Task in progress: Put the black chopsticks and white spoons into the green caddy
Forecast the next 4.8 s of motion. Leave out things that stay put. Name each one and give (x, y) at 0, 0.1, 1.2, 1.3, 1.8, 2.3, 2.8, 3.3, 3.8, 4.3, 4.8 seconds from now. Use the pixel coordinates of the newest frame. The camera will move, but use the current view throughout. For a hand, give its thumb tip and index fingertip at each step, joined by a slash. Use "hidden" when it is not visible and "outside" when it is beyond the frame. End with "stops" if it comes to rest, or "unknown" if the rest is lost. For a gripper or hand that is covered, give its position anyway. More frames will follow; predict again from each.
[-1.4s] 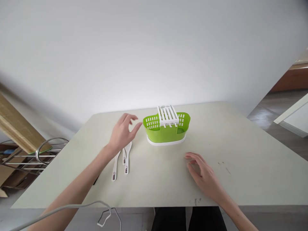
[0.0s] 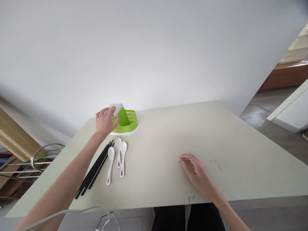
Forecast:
green utensil caddy: (122, 121) (121, 121) (113, 121) stops
left hand: (118, 118)/(117, 108) (118, 117)/(117, 108) (152, 148)/(151, 146) (154, 153)/(153, 154) (155, 162)/(156, 165) (156, 164)/(157, 166) (158, 165)/(158, 166) (158, 166)/(158, 167) (157, 165)/(157, 167) (105, 125)/(102, 117) (97, 119)/(95, 114)

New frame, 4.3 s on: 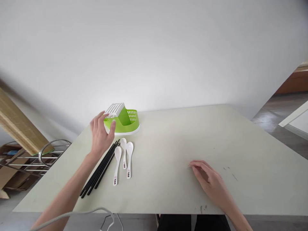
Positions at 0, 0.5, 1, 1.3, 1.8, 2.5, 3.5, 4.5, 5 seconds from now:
bunch of black chopsticks: (100, 169) (100, 169) (100, 169) (105, 164) (100, 172) (100, 172) hidden (163, 151) (165, 160)
left hand: (115, 123)/(111, 115) (106, 116)/(103, 112) (107, 173)/(102, 157) (108, 171)/(103, 156) (117, 147)/(113, 133) (112, 157)/(108, 150) unknown

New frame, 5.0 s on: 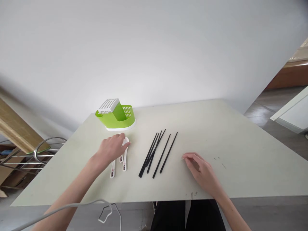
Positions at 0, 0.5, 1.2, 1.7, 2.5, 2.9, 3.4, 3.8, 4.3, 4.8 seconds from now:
green utensil caddy: (116, 116) (116, 116) (116, 116) (116, 116) (116, 116) (116, 116) (119, 114) (133, 111) (163, 110) (172, 116)
bunch of white spoons: (121, 158) (118, 151) (126, 142) (172, 137) (187, 143) (183, 152) stops
left hand: (128, 142)/(124, 141) (124, 150)/(114, 156) (121, 150)/(123, 151) (168, 141)/(164, 143) (187, 152)/(180, 149) (153, 116)/(150, 114) (107, 104)/(106, 102) (127, 102)/(126, 98) (167, 99)/(162, 95) (169, 107)/(167, 100)
right hand: (187, 160)/(182, 159) (186, 160)/(182, 159) (187, 159)/(182, 159) (192, 156)/(187, 156) (192, 152)/(191, 142) (195, 152)/(194, 142) (197, 152)/(196, 143) (199, 151)/(198, 144) stops

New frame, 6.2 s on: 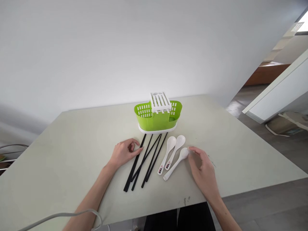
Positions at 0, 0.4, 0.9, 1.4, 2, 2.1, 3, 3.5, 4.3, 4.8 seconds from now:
pair of black chopsticks: (135, 164) (129, 148) (116, 146) (117, 148) (116, 146) (114, 143) (112, 148) (121, 155) (125, 162) (124, 161)
left hand: (141, 148)/(137, 147) (136, 146)/(135, 146) (124, 140)/(124, 142) (128, 141)/(126, 143) (126, 140)/(125, 143) (121, 137)/(121, 138) (109, 135)/(107, 145) (118, 138)/(115, 149) (124, 139)/(120, 150) (124, 139)/(123, 148)
right hand: (190, 155)/(189, 149) (191, 154)/(189, 149) (191, 155)/(189, 150) (191, 155)/(189, 151) (190, 156)/(189, 151) (191, 155)/(189, 151) (193, 156)/(192, 150) (141, 186)/(140, 168) (136, 174)/(134, 170) (138, 174)/(134, 171)

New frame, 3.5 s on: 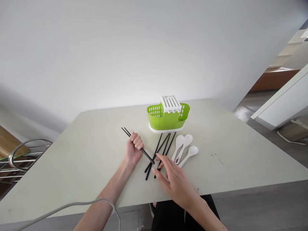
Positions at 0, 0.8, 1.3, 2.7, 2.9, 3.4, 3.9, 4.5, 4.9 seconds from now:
pair of black chopsticks: (138, 146) (145, 149) (145, 148) (157, 144) (157, 144) (151, 138) (129, 121) (138, 98) (148, 102)
left hand: (134, 133)/(132, 141) (140, 133)/(137, 142) (140, 133)/(140, 140) (151, 136)/(157, 140) (151, 136)/(157, 141) (145, 132)/(149, 134) (124, 118)/(128, 120) (138, 93)/(140, 101) (149, 99)/(148, 106)
right hand: (156, 171)/(155, 157) (152, 161)/(148, 160) (154, 160)/(148, 160) (171, 157)/(163, 158) (171, 157)/(163, 158) (181, 151)/(172, 152) unknown

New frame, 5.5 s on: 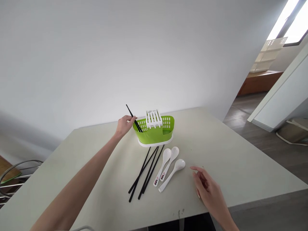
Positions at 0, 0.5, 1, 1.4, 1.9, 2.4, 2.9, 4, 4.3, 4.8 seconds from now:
pair of black chopsticks: (141, 173) (141, 173) (141, 173) (131, 165) (127, 163) (138, 158) (146, 162) (148, 167) (135, 151) (117, 117)
left hand: (136, 117)/(137, 122) (126, 120)/(127, 123) (146, 167)/(142, 164) (122, 173)/(127, 173) (124, 167)/(128, 168) (142, 156)/(143, 158) (150, 163)/(151, 159) (143, 158)/(147, 158) (127, 143)/(131, 144) (115, 112)/(116, 114)
right hand: (194, 174)/(190, 170) (194, 174)/(190, 171) (194, 175)/(191, 172) (194, 175)/(190, 173) (194, 176)/(190, 171) (161, 172)/(154, 163) (165, 161)/(157, 155) (173, 182)/(174, 196) (180, 178)/(174, 177) (196, 170)/(193, 168)

